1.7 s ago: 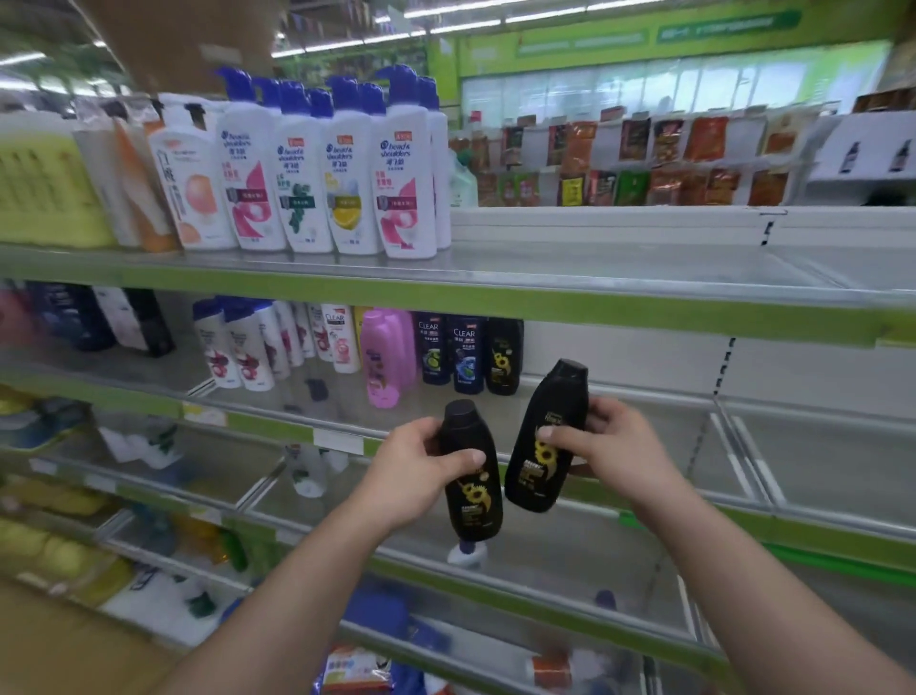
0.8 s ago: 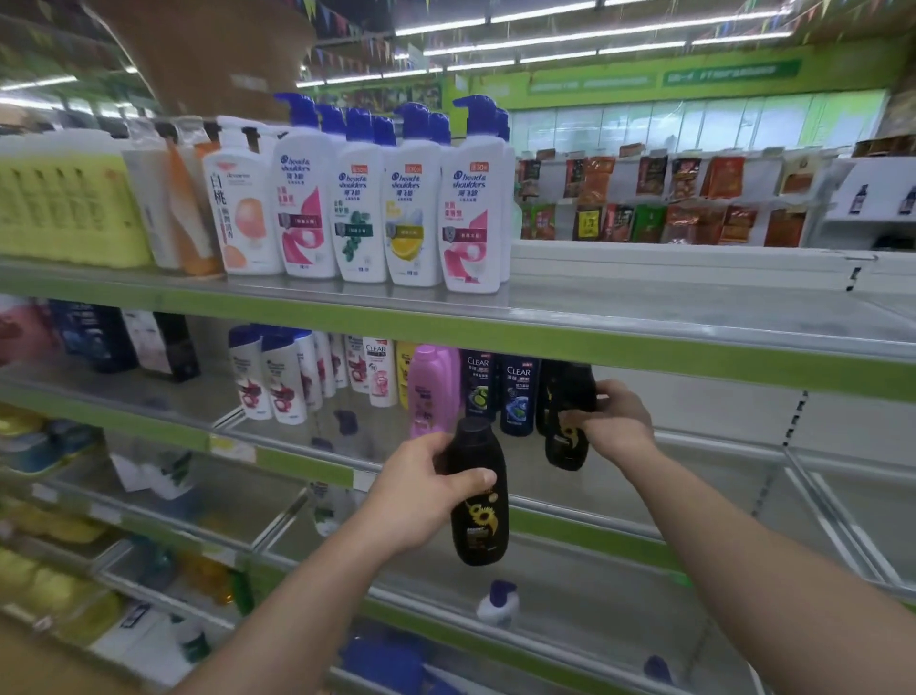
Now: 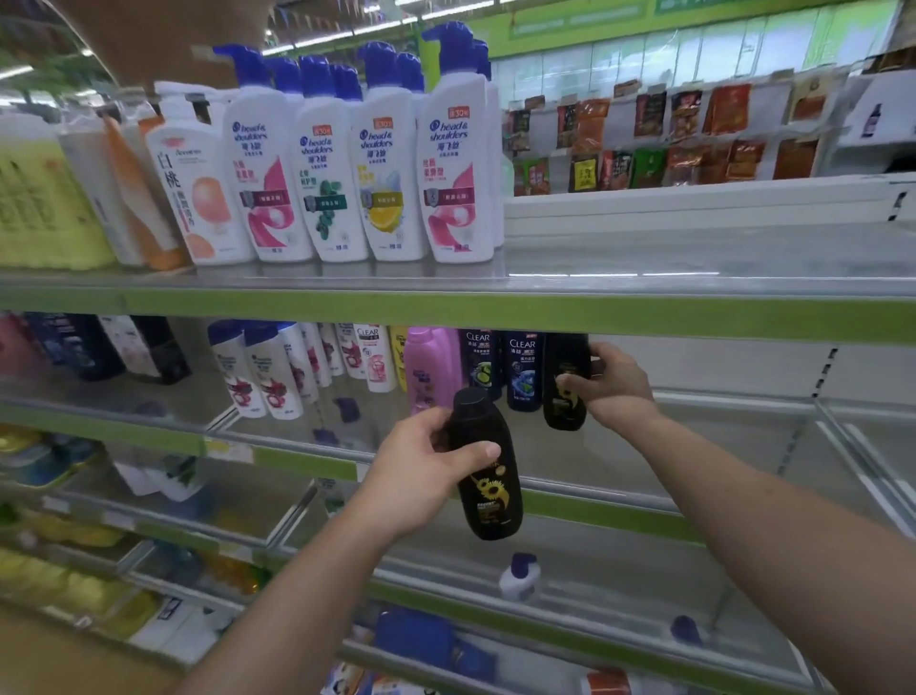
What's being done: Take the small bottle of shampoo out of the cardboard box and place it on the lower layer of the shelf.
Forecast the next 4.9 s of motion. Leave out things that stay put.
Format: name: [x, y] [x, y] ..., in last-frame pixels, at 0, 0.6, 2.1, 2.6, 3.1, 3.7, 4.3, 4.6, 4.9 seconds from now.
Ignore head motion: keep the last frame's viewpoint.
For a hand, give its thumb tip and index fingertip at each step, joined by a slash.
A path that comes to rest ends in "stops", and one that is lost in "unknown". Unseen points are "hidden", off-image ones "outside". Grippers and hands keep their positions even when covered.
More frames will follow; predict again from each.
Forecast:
black shampoo bottle with gold label: [487, 464] [502, 458] [559, 401] [557, 393] [560, 394] [559, 392] [555, 396] [561, 394] [561, 391]
left hand: [494, 446]/[486, 422] [510, 436]/[504, 412] [493, 415]/[483, 400] [470, 422]/[461, 409] [473, 432]/[467, 417] [479, 438]/[472, 422] [517, 449]/[511, 431] [507, 502]/[503, 487] [490, 562]/[482, 551]
right hand: [560, 376]/[573, 352] [560, 385]/[573, 368] [558, 411]/[562, 388] [553, 404]/[560, 384] [556, 405]/[564, 384] [556, 403]/[566, 384] [563, 418]/[577, 395] [596, 413]/[605, 400] [579, 496]/[584, 491]

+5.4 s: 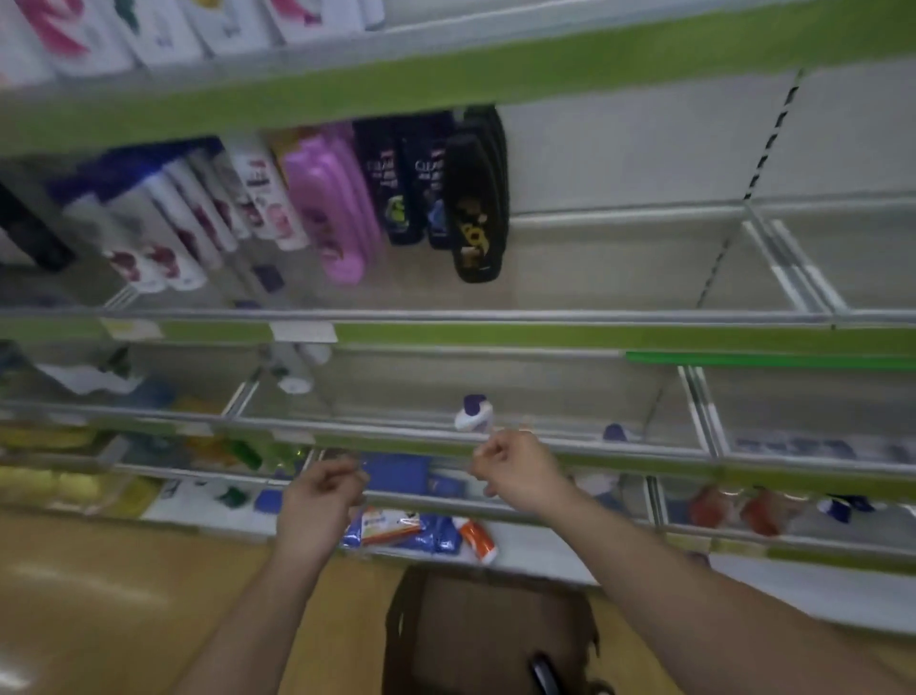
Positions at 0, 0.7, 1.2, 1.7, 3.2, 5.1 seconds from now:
black shampoo bottle with gold label: [545, 676] [545, 676] [545, 676] [540, 684] [485, 625] [284, 635]
left hand: [362, 478]/[362, 468] [361, 590]/[357, 576] [452, 649]/[452, 635] [494, 658]/[496, 646] [483, 637]/[490, 618] [280, 636]/[295, 657]
right hand: [469, 465]/[479, 472] [439, 624]/[430, 626] [504, 645]/[500, 646] [530, 669]/[551, 664] [480, 611]/[487, 627] outside/[305, 619]

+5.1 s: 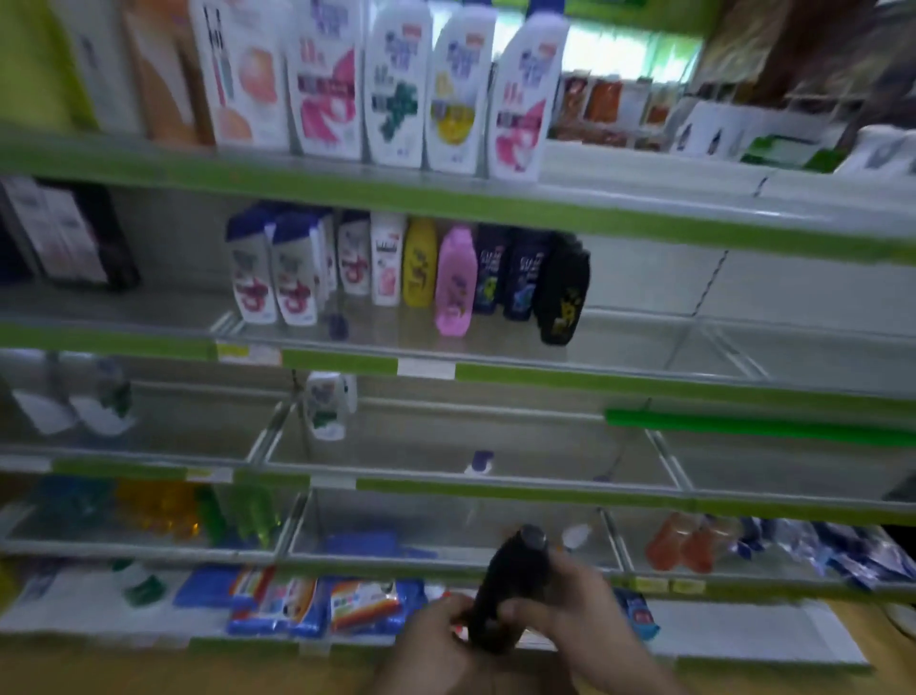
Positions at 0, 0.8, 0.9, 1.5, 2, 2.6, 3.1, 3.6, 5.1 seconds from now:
black shampoo bottle with gold label: [508, 589] [691, 403] [717, 383] [712, 317] [667, 299] [603, 280] [590, 278] [600, 275] hidden
left hand: [479, 606]/[496, 622] [607, 458]/[601, 411] [617, 441]/[613, 402] [649, 363]/[641, 349] [647, 347]/[640, 335] [621, 346]/[612, 337] [610, 347]/[603, 340] [578, 322]/[547, 305] [444, 312]/[441, 288]
right hand: [498, 641]/[508, 583] [685, 409]/[683, 387] [706, 386]/[704, 364] [708, 318]/[701, 307] [658, 299]/[663, 293] [596, 274]/[599, 282] [588, 268]/[591, 279] [589, 319]/[590, 310] [434, 316]/[453, 292]

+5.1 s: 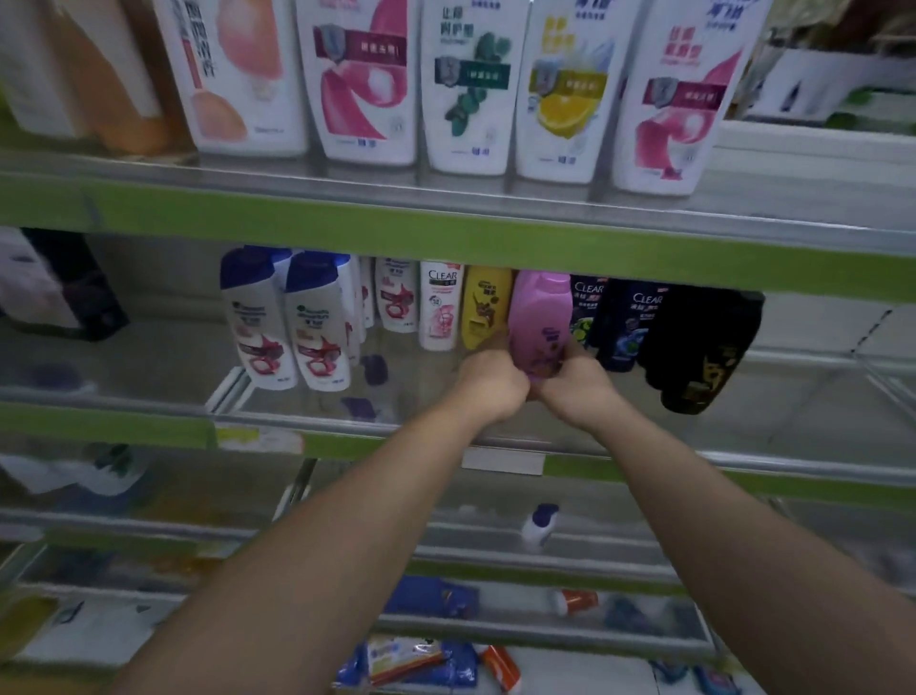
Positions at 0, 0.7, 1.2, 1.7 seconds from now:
left hand: [525, 377]/[518, 338] [530, 368]/[518, 335] [500, 366]/[497, 349] [449, 337]/[453, 343]
right hand: [511, 382]/[535, 343] [533, 374]/[536, 350] [524, 378]/[529, 346] [505, 353]/[526, 350]

